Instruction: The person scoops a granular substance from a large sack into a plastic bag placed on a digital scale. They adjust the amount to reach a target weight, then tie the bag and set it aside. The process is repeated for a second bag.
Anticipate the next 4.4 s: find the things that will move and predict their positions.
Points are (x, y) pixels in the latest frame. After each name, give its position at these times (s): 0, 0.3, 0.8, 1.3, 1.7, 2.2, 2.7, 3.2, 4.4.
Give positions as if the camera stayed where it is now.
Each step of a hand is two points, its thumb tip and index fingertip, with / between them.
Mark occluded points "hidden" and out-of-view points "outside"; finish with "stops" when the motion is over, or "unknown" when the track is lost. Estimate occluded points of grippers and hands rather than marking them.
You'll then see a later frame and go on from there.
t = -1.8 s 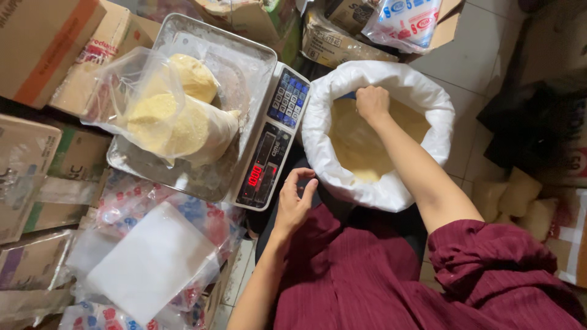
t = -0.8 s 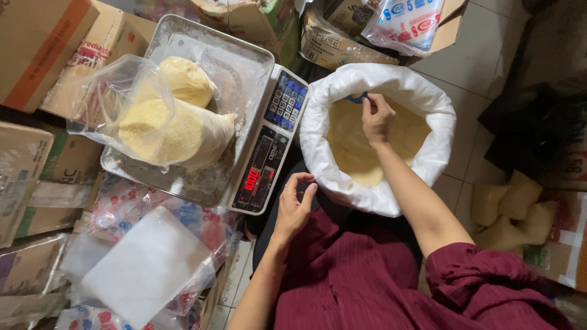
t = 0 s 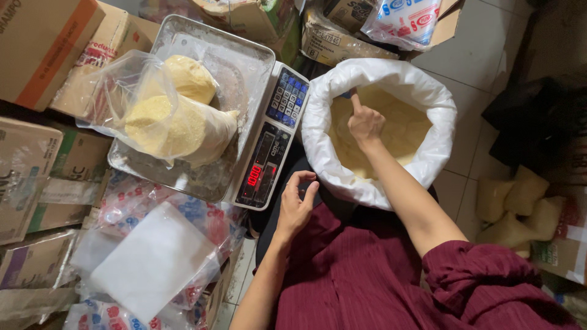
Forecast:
clear bag of yellow granules: (172, 124) (172, 124) (172, 124) (172, 124) (218, 92) (221, 95) (224, 107) (225, 102) (219, 127)
left hand: (315, 184)/(312, 175) (315, 184)/(312, 176) (256, 155)/(251, 148) (169, 66)/(120, 69) (158, 75)/(172, 82) (148, 68)/(160, 72) (158, 81)/(155, 89) (185, 76)/(182, 83) (211, 108)/(205, 101)
right hand: (358, 109)/(352, 88) (357, 106)/(353, 90) (351, 90)/(349, 76) (241, 24)/outside (227, 36)/(216, 2) (242, 23)/outside (237, 42)/(227, 14) (242, 131)/(225, 42) (174, 57)/(174, 66)

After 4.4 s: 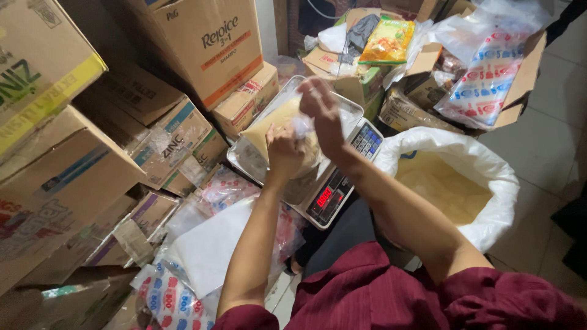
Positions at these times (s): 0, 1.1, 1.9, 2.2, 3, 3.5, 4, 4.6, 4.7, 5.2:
clear bag of yellow granules: (303, 151) (296, 155) (309, 159) (312, 161) (346, 202) (350, 273) (312, 259) (479, 261) (486, 261) (449, 180)
left hand: (302, 136)/(299, 131) (312, 164)/(282, 117) (310, 147)/(310, 145) (312, 147)/(312, 144) (338, 179)/(347, 170) (366, 270)/(365, 261) (358, 279)/(362, 278) (492, 195)/(499, 196) (478, 169)/(488, 170) (427, 178)/(436, 173)
right hand: (308, 87)/(303, 94) (299, 133)/(289, 122) (302, 134)/(292, 122) (301, 135)/(291, 120) (335, 189)/(326, 162) (384, 255)/(390, 245) (434, 316)/(448, 313) (499, 226)/(477, 223) (484, 216)/(464, 212) (429, 191)/(417, 195)

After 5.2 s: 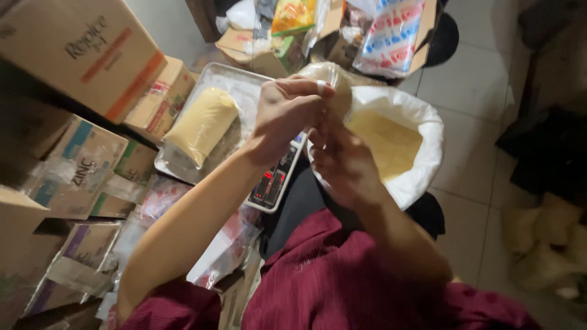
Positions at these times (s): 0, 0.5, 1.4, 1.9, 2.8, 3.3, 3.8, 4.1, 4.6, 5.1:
clear bag of yellow granules: (328, 92) (309, 191) (303, 184) (298, 180) (303, 185) (302, 182) (304, 178) (306, 178) (304, 173) (299, 176)
left hand: (319, 100)/(328, 93) (306, 172)/(305, 166) (306, 195)/(305, 175) (300, 202)/(303, 176) (299, 203)/(308, 186) (300, 187)/(296, 176) (302, 183)/(289, 185) (302, 183)/(289, 182) (305, 182)/(301, 167) (301, 179)/(297, 177)
right hand: (336, 118)/(324, 125) (314, 168)/(312, 168) (317, 172)/(311, 172) (304, 182)/(307, 174) (314, 192)/(313, 185) (310, 190)/(310, 183) (307, 185)/(326, 181) (310, 183)/(327, 174) (317, 181)/(320, 155) (308, 181)/(309, 166)

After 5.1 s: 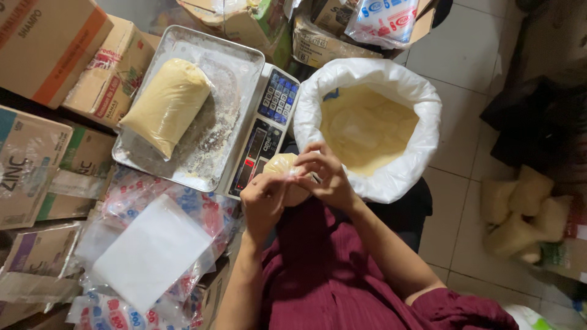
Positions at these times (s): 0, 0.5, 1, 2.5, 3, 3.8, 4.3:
clear bag of yellow granules: (286, 176) (286, 179) (284, 169) (292, 169) (292, 160) (398, 189) (412, 231)
left hand: (288, 179)/(283, 178) (276, 173)/(275, 181) (291, 189)/(289, 185) (304, 207)/(275, 156) (317, 198)/(298, 160) (468, 199)/(459, 176) (458, 253)/(474, 230)
right hand: (296, 181)/(297, 165) (292, 193)/(291, 188) (291, 186)/(299, 183) (308, 207)/(292, 177) (318, 199)/(320, 151) (467, 213)/(468, 192) (460, 240)/(442, 231)

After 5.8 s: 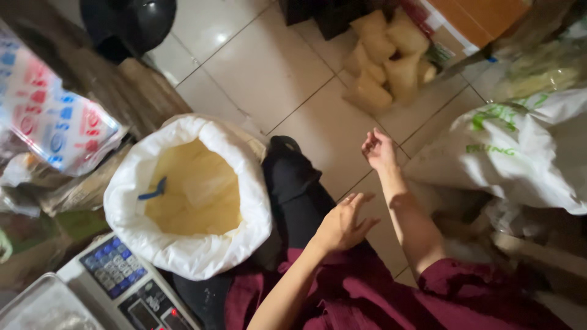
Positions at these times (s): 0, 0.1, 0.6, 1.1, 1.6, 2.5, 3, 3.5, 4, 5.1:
left hand: (376, 220)/(370, 195) (361, 223)/(356, 201) (255, 253)/(258, 250) outside outside outside outside outside outside outside
right hand: (374, 124)/(375, 124) (366, 120)/(367, 120) (269, 145)/(263, 141) (208, 311)/(193, 298) (204, 309)/(187, 291) (200, 312)/(176, 299) outside outside outside outside

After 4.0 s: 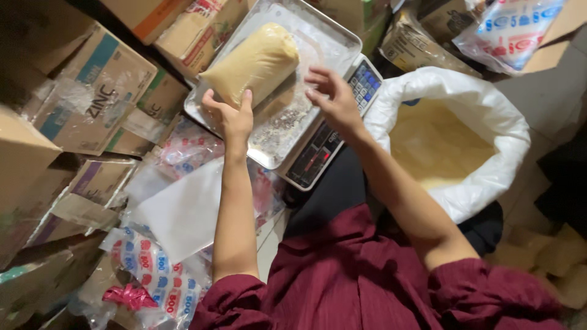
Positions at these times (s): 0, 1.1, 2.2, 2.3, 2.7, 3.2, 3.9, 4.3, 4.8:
clear bag of yellow granules: (252, 67) (225, 89) (198, 177) (197, 179) (187, 185) stops
metal scale tray: (273, 81) (273, 81) (273, 81) (273, 81) (271, 83) (270, 78) (446, 73) (518, 90) (511, 79)
left hand: (250, 87)/(208, 86) (206, 116)/(186, 113) (176, 180)/(146, 192) (188, 176)/(153, 180) (244, 133)/(217, 129) (230, 125)/(207, 125) (353, 102)/(343, 92) (416, 89)/(387, 64) (434, 81)/(439, 79)
right hand: (308, 92)/(310, 69) (244, 74)/(242, 47) (231, 194)/(226, 160) (257, 168)/(254, 142) (327, 93)/(345, 83) (319, 87)/(321, 88) (516, 100)/(524, 90) (564, 122)/(575, 114) (482, 136)/(523, 135)

